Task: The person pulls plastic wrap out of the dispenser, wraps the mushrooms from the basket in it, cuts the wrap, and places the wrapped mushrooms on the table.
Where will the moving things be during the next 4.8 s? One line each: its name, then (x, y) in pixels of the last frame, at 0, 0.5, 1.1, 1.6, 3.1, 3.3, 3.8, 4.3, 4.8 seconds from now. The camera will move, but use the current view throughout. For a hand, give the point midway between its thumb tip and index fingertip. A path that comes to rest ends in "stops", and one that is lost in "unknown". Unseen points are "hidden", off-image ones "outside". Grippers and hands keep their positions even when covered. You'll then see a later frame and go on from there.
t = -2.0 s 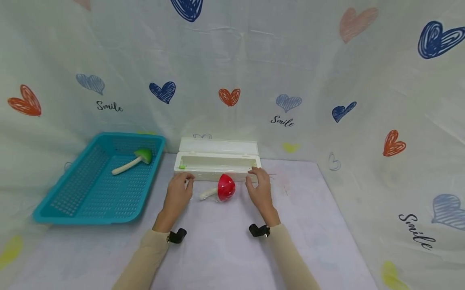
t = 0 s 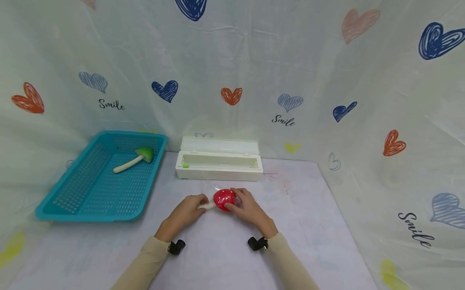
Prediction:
red-capped toy mushroom: (222, 201) (222, 200) (221, 196) (221, 196) (219, 188) (220, 190) (222, 188) (221, 194) (229, 195)
left hand: (204, 209) (205, 210) (202, 204) (202, 205) (200, 200) (199, 198) (202, 200) (202, 204) (207, 203)
right hand: (225, 199) (228, 196) (229, 196) (233, 194) (227, 187) (228, 189) (224, 187) (226, 190) (234, 191)

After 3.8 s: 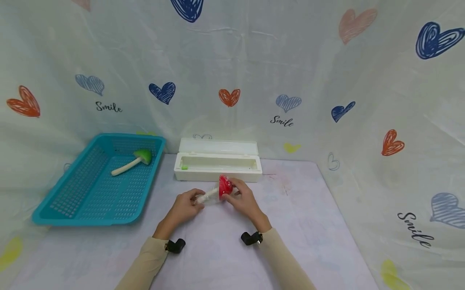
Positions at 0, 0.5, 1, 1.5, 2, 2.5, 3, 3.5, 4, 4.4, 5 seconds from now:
red-capped toy mushroom: (221, 189) (220, 196) (228, 196) (245, 193) (263, 189) (280, 181) (290, 176) (292, 175) (282, 168) (286, 169) (286, 169)
clear plastic wrap sheet: (219, 192) (218, 198) (226, 199) (243, 195) (261, 191) (279, 184) (289, 179) (290, 178) (281, 172) (285, 172) (285, 172)
left hand: (200, 202) (200, 206) (206, 205) (222, 202) (241, 201) (262, 198) (274, 195) (270, 193) (240, 172) (206, 165) (195, 168)
right hand: (223, 188) (225, 191) (233, 192) (253, 188) (271, 184) (284, 177) (297, 170) (300, 169) (285, 156) (259, 159) (242, 168)

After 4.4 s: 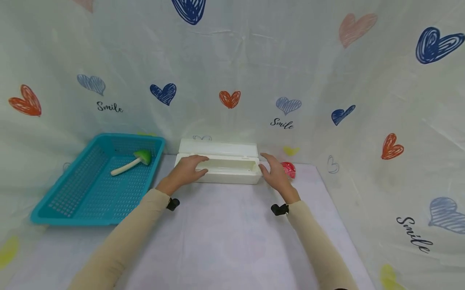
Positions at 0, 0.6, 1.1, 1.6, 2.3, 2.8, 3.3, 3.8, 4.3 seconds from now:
left hand: (205, 166) (194, 169) (193, 168) (193, 167) (192, 163) (191, 166) (191, 164) (197, 166) (192, 164)
right hand: (259, 160) (242, 169) (239, 172) (239, 171) (241, 166) (241, 169) (245, 167) stops

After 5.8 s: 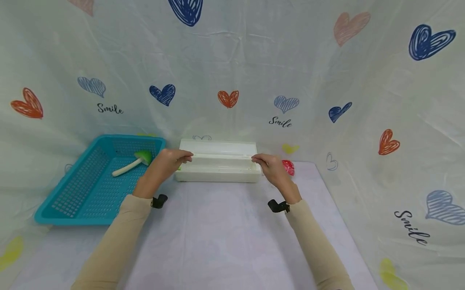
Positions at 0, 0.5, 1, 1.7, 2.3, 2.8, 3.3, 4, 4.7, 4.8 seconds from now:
clear plastic wrap sheet: (222, 161) (222, 164) (220, 176) (220, 192) (218, 195) (218, 197) (216, 199) (216, 199) (219, 197) (219, 197)
left hand: (186, 157) (186, 162) (184, 186) (190, 220) (186, 221) (186, 222) (179, 199) (156, 167) (122, 153) (124, 155)
right hand: (251, 161) (254, 164) (254, 185) (245, 215) (242, 219) (242, 220) (241, 220) (236, 204) stops

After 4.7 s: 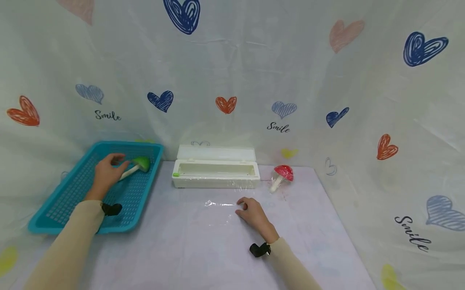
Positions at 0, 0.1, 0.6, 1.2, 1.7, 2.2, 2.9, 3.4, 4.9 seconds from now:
green-capped toy mushroom: (137, 167) (137, 167) (139, 166) (141, 172) (136, 165) (149, 154) (210, 177) (226, 196) (226, 203)
clear plastic wrap sheet: (216, 204) (216, 204) (216, 204) (216, 204) (216, 204) (216, 204) (216, 204) (216, 204) (230, 208)
left hand: (120, 159) (121, 162) (126, 170) (129, 176) (124, 169) (137, 160) (202, 183) (218, 200) (219, 208)
right hand: (234, 210) (235, 210) (235, 209) (235, 210) (235, 210) (235, 210) (235, 209) (235, 209) (253, 225)

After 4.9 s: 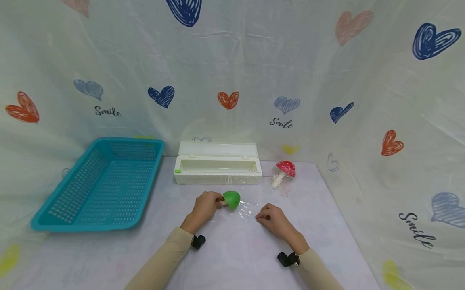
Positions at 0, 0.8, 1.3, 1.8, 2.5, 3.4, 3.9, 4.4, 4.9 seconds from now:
green-capped toy mushroom: (228, 201) (228, 201) (227, 200) (225, 200) (219, 201) (218, 201) (219, 200) (223, 196) (222, 192)
clear plastic wrap sheet: (232, 205) (226, 197) (219, 194) (220, 196) (212, 200) (211, 198) (214, 197) (218, 193) (218, 189)
left hand: (221, 205) (221, 206) (220, 205) (214, 205) (181, 225) (189, 197) (199, 198) (204, 205) (202, 198)
right hand: (255, 222) (247, 198) (232, 190) (229, 196) (228, 195) (225, 196) (225, 194) (231, 192) (230, 191)

